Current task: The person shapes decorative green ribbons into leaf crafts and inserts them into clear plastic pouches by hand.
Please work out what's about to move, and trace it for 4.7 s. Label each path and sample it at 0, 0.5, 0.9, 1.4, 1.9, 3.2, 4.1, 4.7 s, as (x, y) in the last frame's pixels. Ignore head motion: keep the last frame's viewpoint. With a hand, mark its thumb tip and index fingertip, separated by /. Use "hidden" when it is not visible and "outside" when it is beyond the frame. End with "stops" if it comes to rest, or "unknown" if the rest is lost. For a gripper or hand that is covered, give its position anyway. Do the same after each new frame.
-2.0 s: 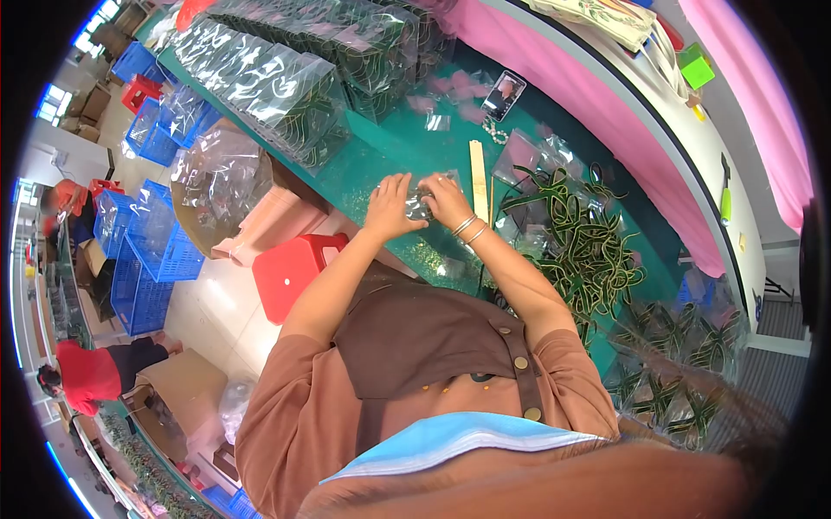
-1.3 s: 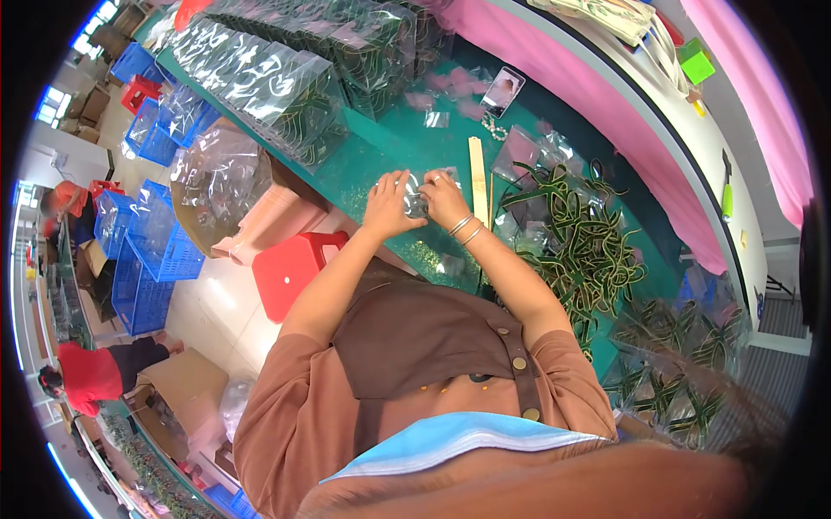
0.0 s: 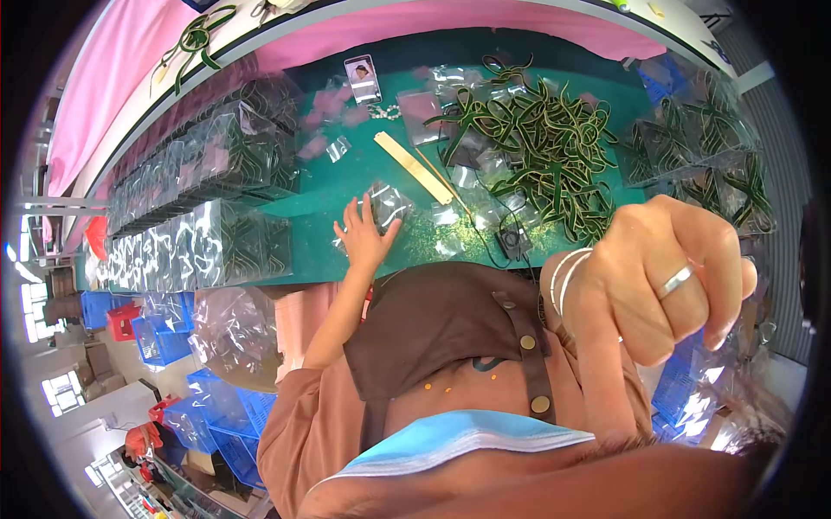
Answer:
right hand: (753, 292)/(730, 330) (768, 250)/(758, 281) (610, 115)/(609, 128) (511, 257)/(504, 232) (510, 253)/(523, 248) (516, 254)/(525, 256) (513, 253)/(521, 251) (512, 263)/(515, 248)

